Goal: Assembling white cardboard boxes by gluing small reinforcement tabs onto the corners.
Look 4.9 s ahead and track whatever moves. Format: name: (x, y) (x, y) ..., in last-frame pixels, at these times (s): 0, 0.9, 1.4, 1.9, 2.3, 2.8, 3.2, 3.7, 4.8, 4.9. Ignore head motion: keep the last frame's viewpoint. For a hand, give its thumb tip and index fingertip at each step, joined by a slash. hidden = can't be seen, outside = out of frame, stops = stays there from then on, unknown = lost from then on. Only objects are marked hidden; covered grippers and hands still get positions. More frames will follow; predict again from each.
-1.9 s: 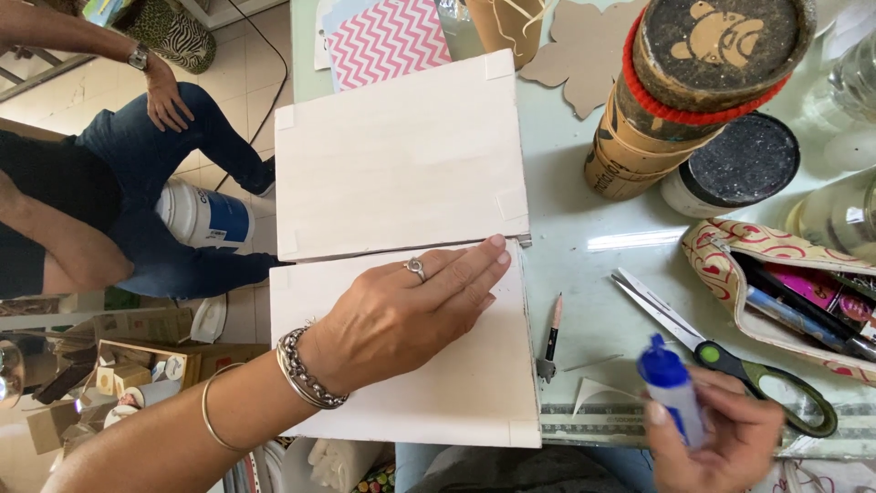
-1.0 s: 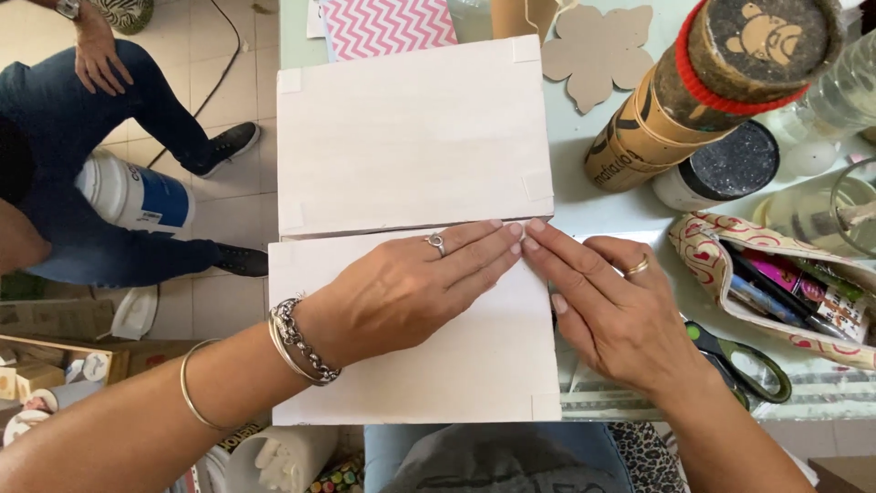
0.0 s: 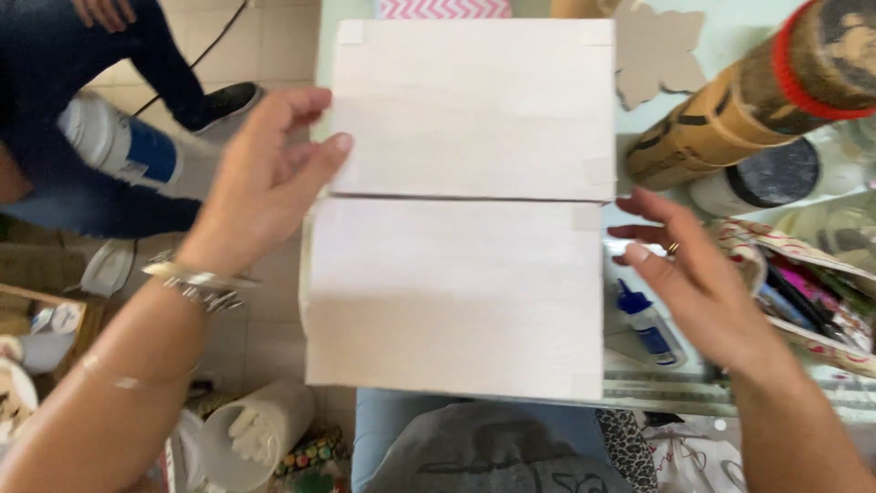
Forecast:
left hand: (344, 141)/(334, 100) (307, 200)/(330, 211) (319, 197)/(331, 208) (327, 202)/(332, 204) (323, 206)/(332, 204) (302, 194)/(315, 209) (325, 198)/(319, 211) (326, 203)/(314, 215) (315, 225)/(322, 218) (295, 235)/(318, 227)
right hand: (638, 250)/(633, 191) (604, 205)/(597, 174) (589, 201)/(577, 179) (577, 209)/(568, 186) (576, 213)/(574, 185) (582, 209)/(586, 181) (586, 210)/(585, 176) (586, 211)/(587, 176) (602, 209)/(602, 183) (626, 234)/(615, 200)

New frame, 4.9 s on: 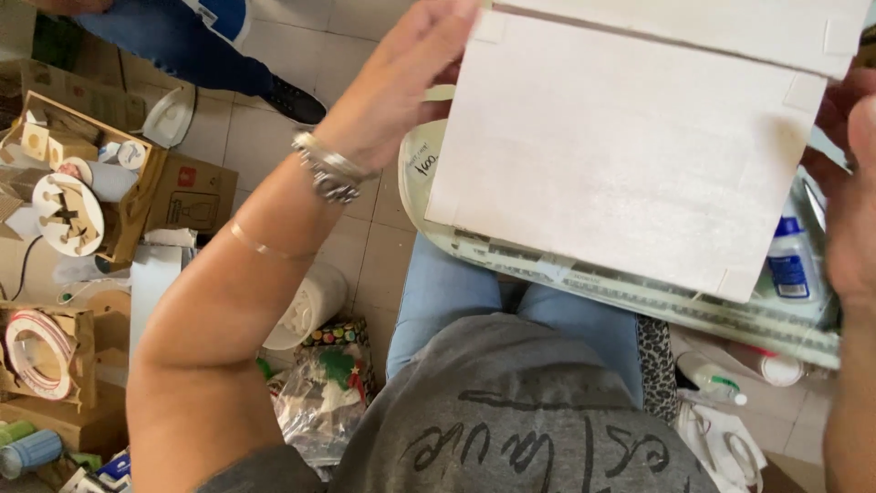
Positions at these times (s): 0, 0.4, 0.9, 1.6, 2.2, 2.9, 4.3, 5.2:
white cardboard box: (627, 151) (617, 142) (621, 147) (619, 148) (619, 149) (620, 148) (621, 146) (593, 154)
left hand: (473, 18)/(477, 35) (441, 191)/(457, 180) (452, 198)/(457, 191) (445, 200)/(451, 191) (438, 214)/(451, 188) (433, 209)/(449, 189) (421, 204)/(446, 193) (416, 205)/(444, 181)
right hand: (854, 113)/(834, 80) (743, 260)/(717, 245) (724, 273)/(707, 236) (736, 267)/(733, 239) (744, 265)/(731, 248) (745, 265)/(734, 250) (747, 263)/(740, 240) (419, 289)/(425, 208)

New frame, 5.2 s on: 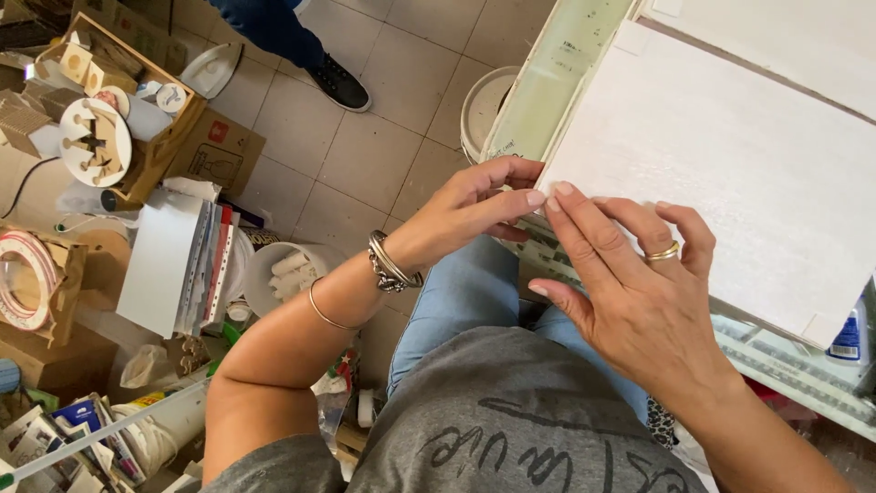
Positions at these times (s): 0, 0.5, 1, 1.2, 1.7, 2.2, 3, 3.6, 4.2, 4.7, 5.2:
glue bottle with blue cap: (847, 333) (847, 333) (847, 333) (847, 333) (847, 333) (847, 333) (847, 333) (847, 333) (847, 333) (847, 333) outside
white cardboard box: (725, 181) (710, 191) (712, 194) (714, 188) (725, 180) (728, 182) (728, 182) (720, 194) (783, 122) (858, 125) (801, 66)
white cardboard box: (794, 38) (794, 38) (794, 38) (794, 38) (794, 38) (794, 38) outside outside outside (439, 41) (660, 205)
small white square tab: (667, 7) (667, 7) (667, 7) (667, 7) (667, 7) (667, 7) outside outside (588, 63) (520, 154) (461, 232)
small white square tab: hidden hidden hidden hidden hidden hidden outside outside (812, 82) (691, 91) (758, 340)
left hand: (537, 195)/(555, 180) (536, 194)/(553, 181) (540, 198)/(548, 185) (542, 198)/(548, 185) (524, 190)/(549, 172) (469, 189)/(479, 202) outside/(694, 8) outside outside (244, 142)/(221, 144) (488, 231)/(489, 240)
right hand: (528, 277)/(554, 198) (529, 275)/(552, 200) (531, 275)/(551, 205) (534, 268)/(553, 206) (569, 273)/(610, 201) (585, 328)/(606, 322) outside (862, 288)/(825, 255) (868, 220)/(851, 219) outside (869, 321)/outside

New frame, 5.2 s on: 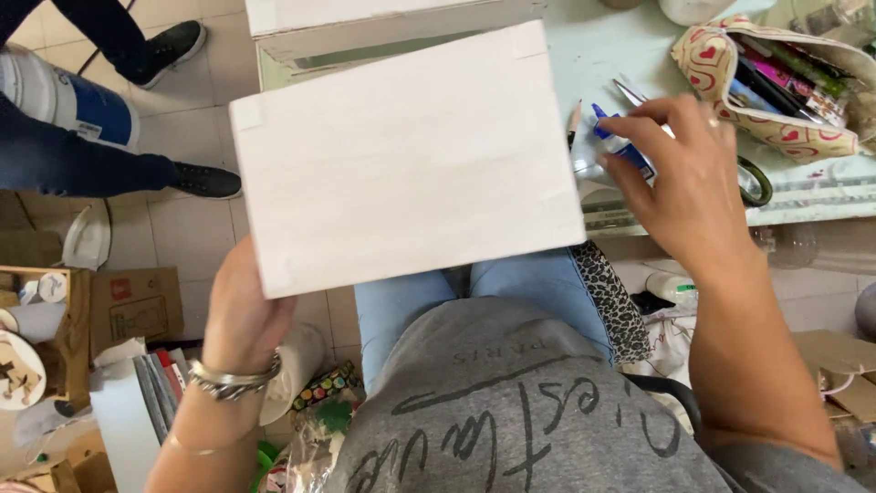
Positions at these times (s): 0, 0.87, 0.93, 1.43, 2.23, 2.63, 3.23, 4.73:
glue bottle with blue cap: (627, 147) hidden hidden hidden (529, 350) (524, 349) (535, 351) (527, 352)
white cardboard box: (407, 159) (373, 159) stops
small white square tab: (278, 275) (271, 253) (271, 253) (271, 263) (411, 295) (420, 292) (422, 298) (436, 288)
small white square tab: (558, 216) (551, 198) stops
left hand: (303, 260)/(309, 266) (286, 269)/(262, 241) (285, 267)/(267, 245) (265, 274)/(270, 282) (392, 305)/(399, 295) (403, 307)/(414, 297) (411, 309)/(419, 303) (416, 304)/(425, 297)

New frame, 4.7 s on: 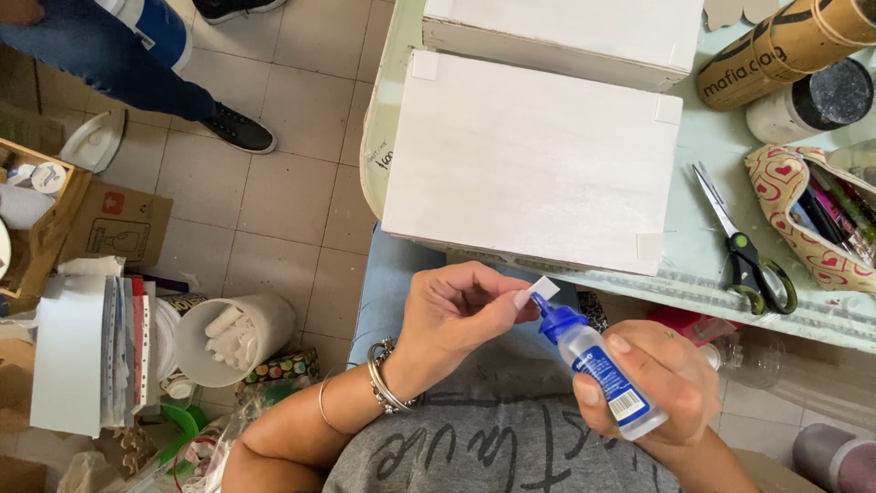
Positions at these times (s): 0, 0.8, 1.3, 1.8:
glue bottle with blue cap: (602, 373) (609, 371) (624, 360) (647, 380)
right hand: (584, 377)/(623, 350) (592, 374)/(635, 348) (604, 364)/(646, 338) (621, 379)/(656, 348)

